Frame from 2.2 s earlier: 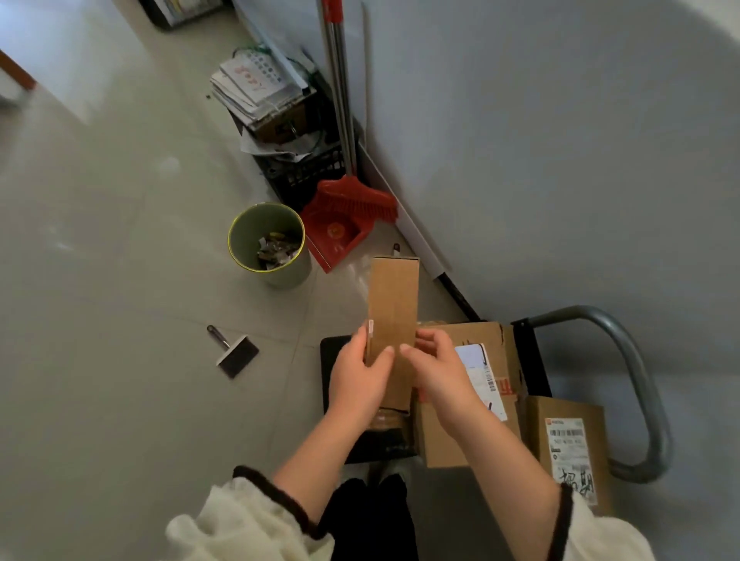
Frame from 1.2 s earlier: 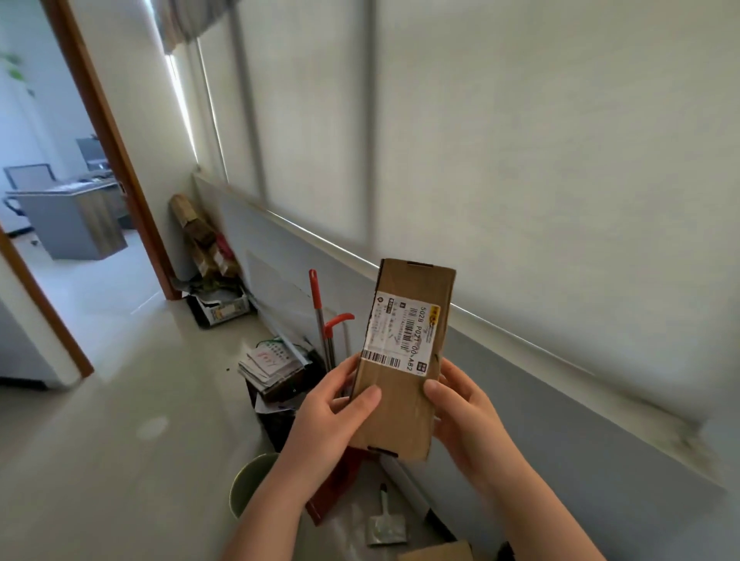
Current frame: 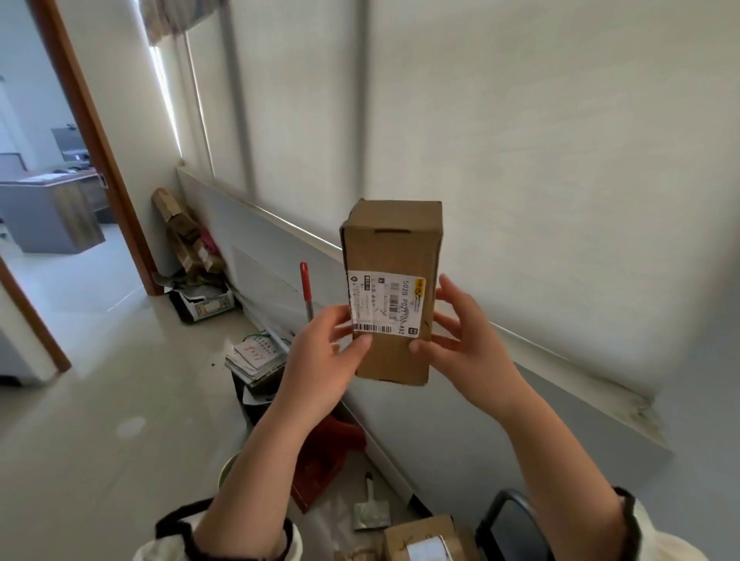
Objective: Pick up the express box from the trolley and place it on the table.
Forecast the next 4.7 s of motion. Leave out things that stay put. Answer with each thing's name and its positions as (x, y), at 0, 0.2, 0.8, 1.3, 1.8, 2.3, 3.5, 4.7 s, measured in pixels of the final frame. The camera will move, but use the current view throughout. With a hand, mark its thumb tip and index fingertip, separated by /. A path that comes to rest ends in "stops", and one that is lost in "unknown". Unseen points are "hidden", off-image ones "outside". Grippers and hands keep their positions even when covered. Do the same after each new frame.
narrow cardboard box with yellow-marked label: (391, 295) (421, 305) (417, 439) outside hidden hidden outside hidden
large cardboard box marked 7786: (423, 541) (423, 541) (423, 541) (423, 541) (423, 541) (423, 541) (423, 541) outside
left hand: (373, 332)/(373, 310) (374, 344)/(375, 317) (403, 381)/(398, 405) outside outside outside (437, 541)/(424, 508) (400, 529)/(388, 531)
right hand: (407, 340)/(428, 273) (413, 353)/(425, 305) (437, 383)/(441, 403) outside unknown

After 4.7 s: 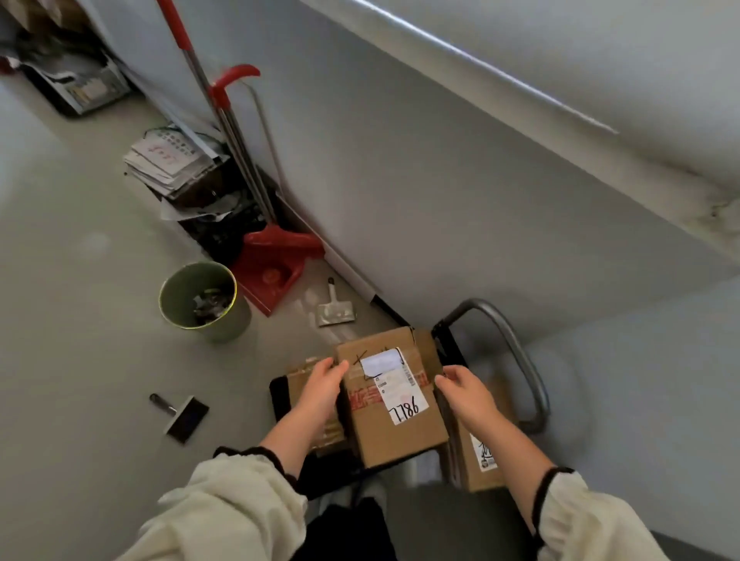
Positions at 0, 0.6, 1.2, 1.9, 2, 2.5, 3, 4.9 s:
large cardboard box marked 7786: (391, 396) (388, 389) (412, 229) (281, 112) hidden hidden hidden hidden
left hand: (347, 359)/(335, 356) (367, 393)/(357, 387) (344, 252)/(313, 180) unknown
right hand: (436, 374)/(443, 363) (415, 378)/(415, 374) (497, 262)/(491, 223) (461, 243)/(435, 206) (543, 179)/(503, 110) unknown

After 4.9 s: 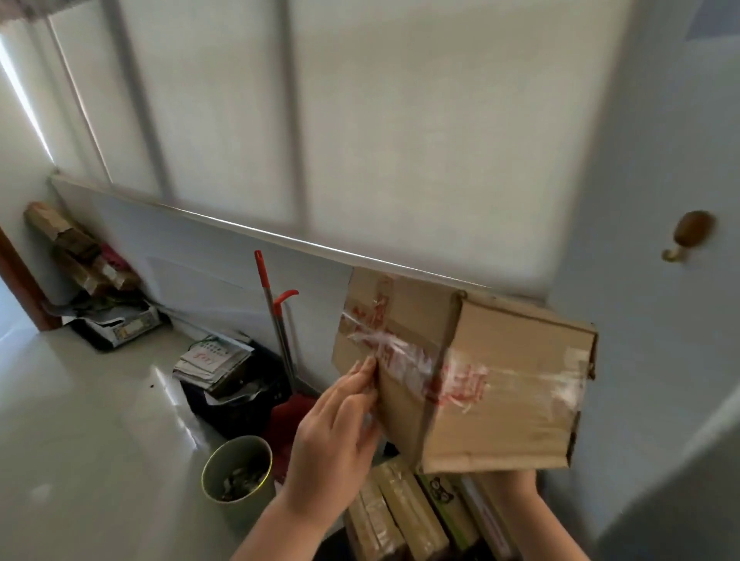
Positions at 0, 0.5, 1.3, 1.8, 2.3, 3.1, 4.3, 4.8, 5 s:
large cardboard box marked 7786: (462, 370) (497, 379) (574, 398) outside hidden hidden hidden hidden hidden

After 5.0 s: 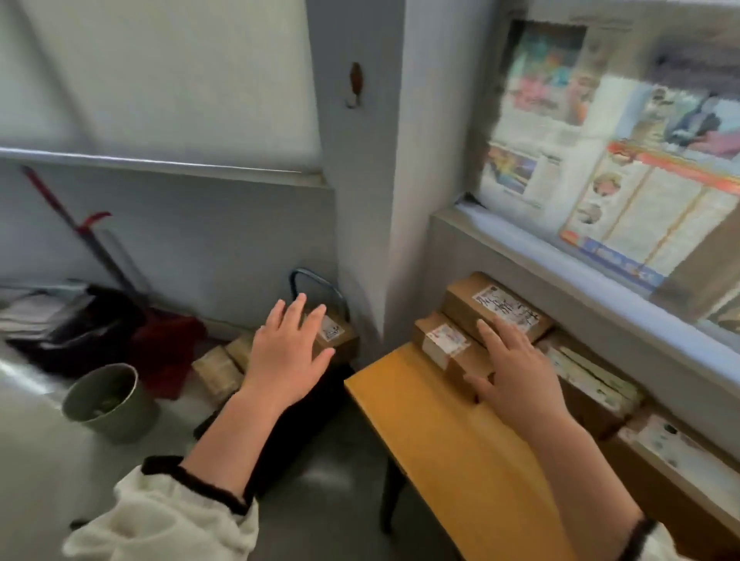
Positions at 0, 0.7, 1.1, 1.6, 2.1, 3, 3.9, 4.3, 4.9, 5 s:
flat cardboard box with black characters on label: (333, 335) (333, 335) (333, 335) (329, 333) (326, 330) (227, 149) (233, 87) (201, 69) (178, 45) (185, 65)
left hand: (333, 344)/(319, 300) (177, 342)/(156, 319) (249, 287)/(241, 275) (307, 299)/(303, 301) (304, 300)/(302, 300) (187, 161)/(173, 140) (222, 63)/(213, 34) (150, 92)/(157, 88) (133, 77)/(125, 74) (149, 98)/(127, 74)
right hand: (460, 368)/(477, 310) (294, 315)/(301, 280) (322, 280)/(334, 268) (335, 331)/(344, 344) (328, 337)/(328, 339) (259, 171)/(250, 142) (259, 123)/(257, 129) (206, 56)/(226, 22) (228, 71)/(222, 30) (243, 94)/(228, 47)

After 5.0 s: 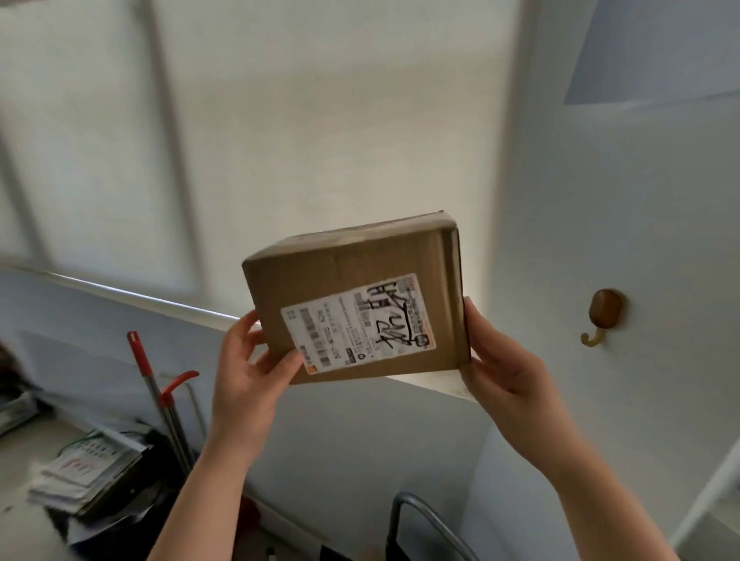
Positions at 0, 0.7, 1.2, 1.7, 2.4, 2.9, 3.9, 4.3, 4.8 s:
flat cardboard box with black characters on label: (358, 298) (459, 383) outside hidden hidden hidden hidden hidden hidden
left hand: (300, 353)/(276, 315) (379, 379)/(383, 367) outside/(584, 541) unknown
right hand: (462, 368)/(454, 299) (564, 454)/(554, 386) outside unknown

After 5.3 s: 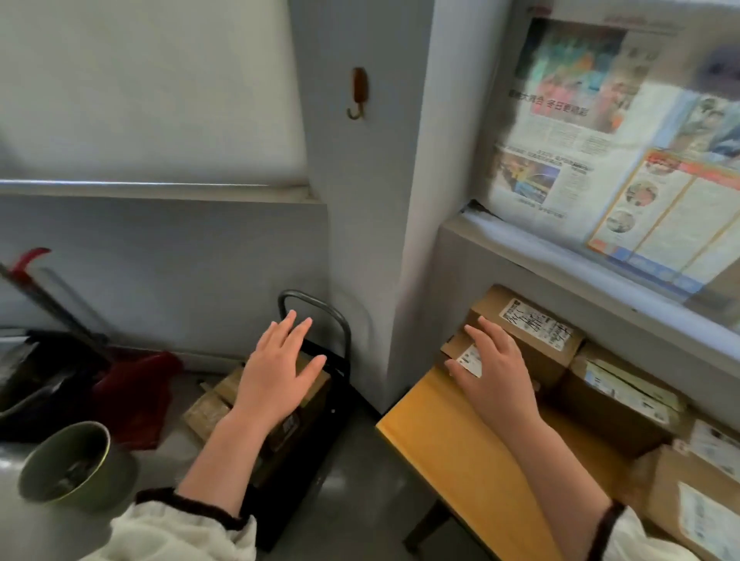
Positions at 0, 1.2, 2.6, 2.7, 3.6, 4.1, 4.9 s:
small wrinkled taped cardboard box: (208, 416) (208, 416) (161, 374) (131, 348) outside outside outside
left hand: (325, 355)/(307, 317) (122, 383)/(102, 380) (147, 377)/(138, 384) (119, 350)/(114, 352) outside (4, 90)/outside outside
right hand: (447, 357)/(466, 320) (198, 346)/(200, 334) (168, 374)/(163, 366) (137, 345)/(132, 335) outside (80, 140)/(31, 125) outside

